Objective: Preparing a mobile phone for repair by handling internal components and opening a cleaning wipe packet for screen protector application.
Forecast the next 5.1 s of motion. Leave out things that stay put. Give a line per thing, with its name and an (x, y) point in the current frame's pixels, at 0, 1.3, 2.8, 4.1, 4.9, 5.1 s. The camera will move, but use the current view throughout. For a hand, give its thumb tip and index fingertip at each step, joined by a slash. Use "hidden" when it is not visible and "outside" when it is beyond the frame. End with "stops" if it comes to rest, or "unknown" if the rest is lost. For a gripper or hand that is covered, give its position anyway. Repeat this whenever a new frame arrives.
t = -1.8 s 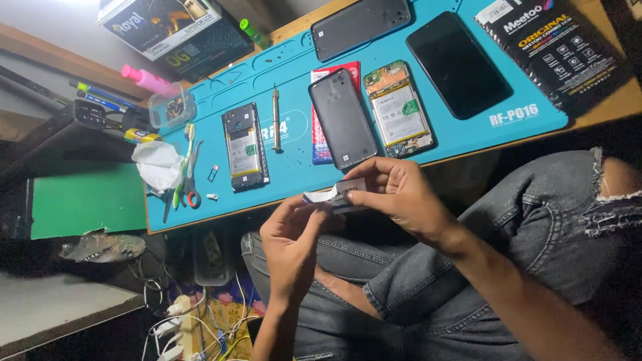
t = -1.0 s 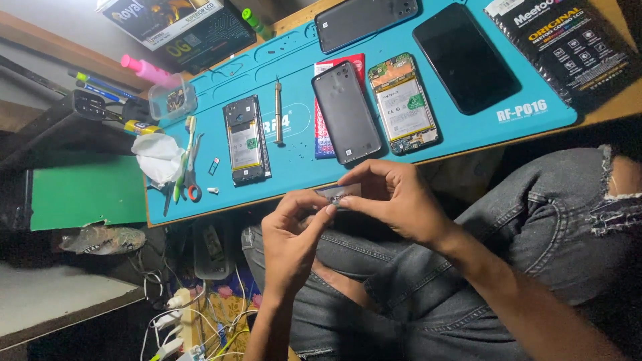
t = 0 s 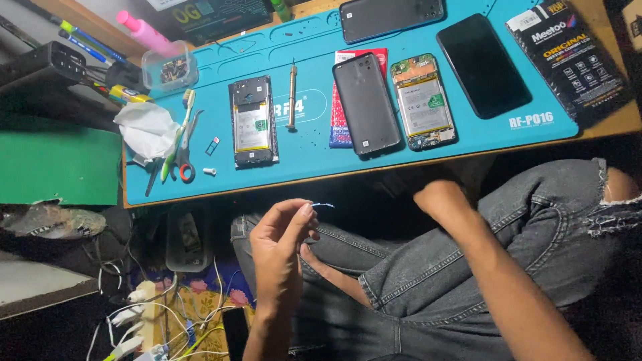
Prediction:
thin blue side-button strip: (322, 205) (314, 223) (269, 206) (297, 185) (281, 189) (279, 190)
dark phone back cover: (367, 104) (367, 104) (338, 210) (348, 173) (329, 174) (327, 174)
left hand: (308, 209)/(314, 206) (302, 229)/(304, 230) (267, 221)/(268, 220) (289, 194)/(290, 197) (271, 197)/(280, 196) (269, 198)/(279, 198)
right hand: (420, 195)/(431, 206) (336, 196)/(338, 191) (345, 183)/(353, 188) (325, 169)/(330, 120) (293, 174)/(299, 123) (287, 176)/(295, 123)

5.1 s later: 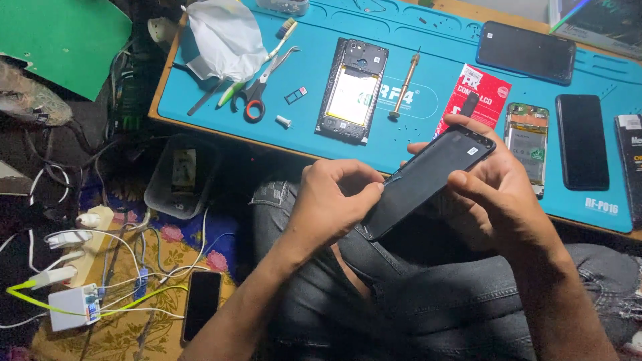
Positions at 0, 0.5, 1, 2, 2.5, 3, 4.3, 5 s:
dark phone back cover: (426, 182) (425, 186) (422, 191) (420, 194) (423, 194) (431, 188) (436, 187) (428, 191)
left hand: (378, 184)/(383, 188) (379, 190)/(384, 191) (386, 186)/(388, 193) (389, 186)/(390, 195) (388, 184)/(394, 189) (382, 192)/(391, 193) (378, 200)/(384, 203) (388, 192)/(388, 198)
right hand: (451, 176)/(446, 120) (447, 178)/(442, 125) (442, 184)/(434, 131) (436, 189)/(432, 128) (442, 187)/(437, 127) (449, 180)/(446, 124) (460, 179)/(455, 123) (445, 185)/(443, 126)

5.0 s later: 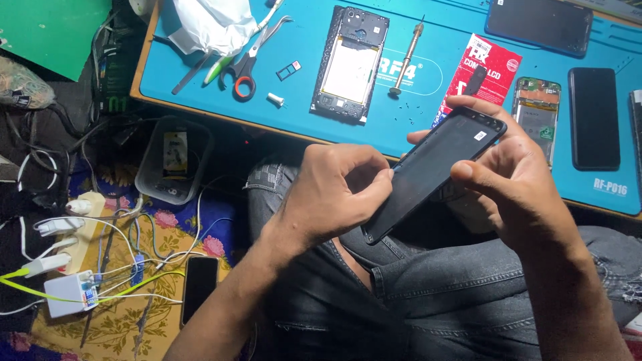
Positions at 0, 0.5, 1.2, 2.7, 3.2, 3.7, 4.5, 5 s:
dark phone back cover: (431, 172) (428, 176) (434, 175) (439, 172) (442, 169) (447, 165) (413, 147) (317, 133)
left hand: (388, 174)/(389, 181) (390, 170)/(388, 179) (396, 167)/(398, 178) (386, 175)/(393, 176) (386, 173)/(391, 177) (380, 178)/(385, 185) (418, 161)/(399, 205) (310, 145)/(325, 158)
right hand: (451, 166)/(450, 102) (443, 174)/(445, 103) (450, 171)/(450, 100) (459, 164)/(457, 96) (466, 162)/(463, 96) (474, 157)/(467, 94) (417, 177)/(474, 160) (416, 157)/(433, 118)

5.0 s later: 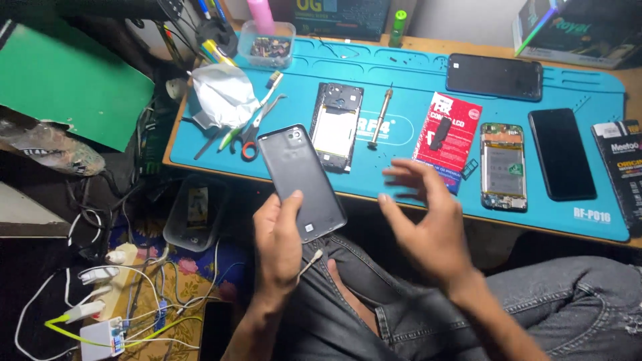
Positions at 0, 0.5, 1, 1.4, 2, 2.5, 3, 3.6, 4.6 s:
dark phone back cover: (302, 183) (275, 189) (284, 192) (285, 196) (269, 188) (294, 188) (327, 183) (347, 174) (363, 173)
phone body with black frame and silver battery: (337, 126) (337, 127) (337, 128) (338, 127) (339, 123) (377, 177) (413, 187) (405, 188) (389, 191)
left hand: (297, 192)/(309, 202) (269, 198)/(281, 212) (277, 201)/(290, 211) (279, 204)/(291, 216) (244, 193)/(287, 180) (269, 197)/(315, 180) (299, 191)/(344, 177) (325, 186)/(348, 159) (354, 200)/(357, 158)
right hand: (383, 197)/(392, 165) (340, 148)/(356, 88) (340, 147)/(351, 86) (345, 144)/(359, 88) (350, 135)/(353, 94) (399, 181)/(394, 150) (424, 191)/(414, 159) (421, 194)/(425, 157) (394, 200)/(403, 156)

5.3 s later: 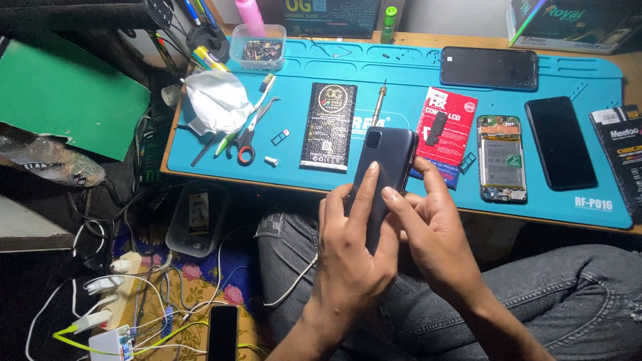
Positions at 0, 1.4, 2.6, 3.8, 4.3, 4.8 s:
dark phone back cover: (383, 186) (380, 218) (415, 197) (390, 177) (394, 183) (388, 188)
phone body with black frame and silver battery: (409, 170) hidden hidden (392, 191) (394, 196) (388, 197)
left hand: (391, 217)/(373, 165) (352, 147)/(366, 170) (407, 244)/(406, 197) (341, 184)/(344, 165) (333, 188)/(343, 175) (353, 197)/(352, 186)
right hand: (388, 193)/(395, 157) (393, 204)/(387, 177) (413, 175)/(393, 166) (414, 187)/(426, 161) (414, 199)/(416, 178) (412, 204)/(414, 183)

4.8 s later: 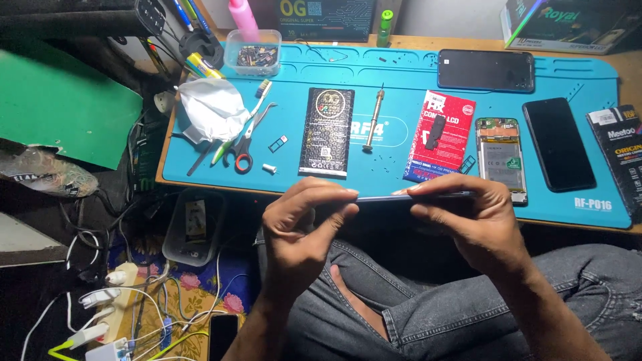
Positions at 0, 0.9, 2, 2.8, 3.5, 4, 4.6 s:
dark phone back cover: (391, 198) (386, 175) (397, 210) (385, 218) (384, 215) hidden hidden
phone body with black frame and silver battery: (391, 207) (393, 217) (420, 226) (409, 232) (409, 232) (405, 222) (401, 222)
left hand: (356, 208)/(356, 198) (370, 195)/(365, 175) (386, 215)/(394, 203) (381, 218)/(389, 214) (380, 215)/(384, 209) (373, 211)/(378, 208) (367, 218)/(364, 227)
right hand: (416, 212)/(417, 191) (412, 215)/(415, 176) (384, 253)/(384, 195) (374, 263)/(378, 201) (375, 262)/(376, 193) (375, 245)/(383, 179) (372, 241)/(381, 181)

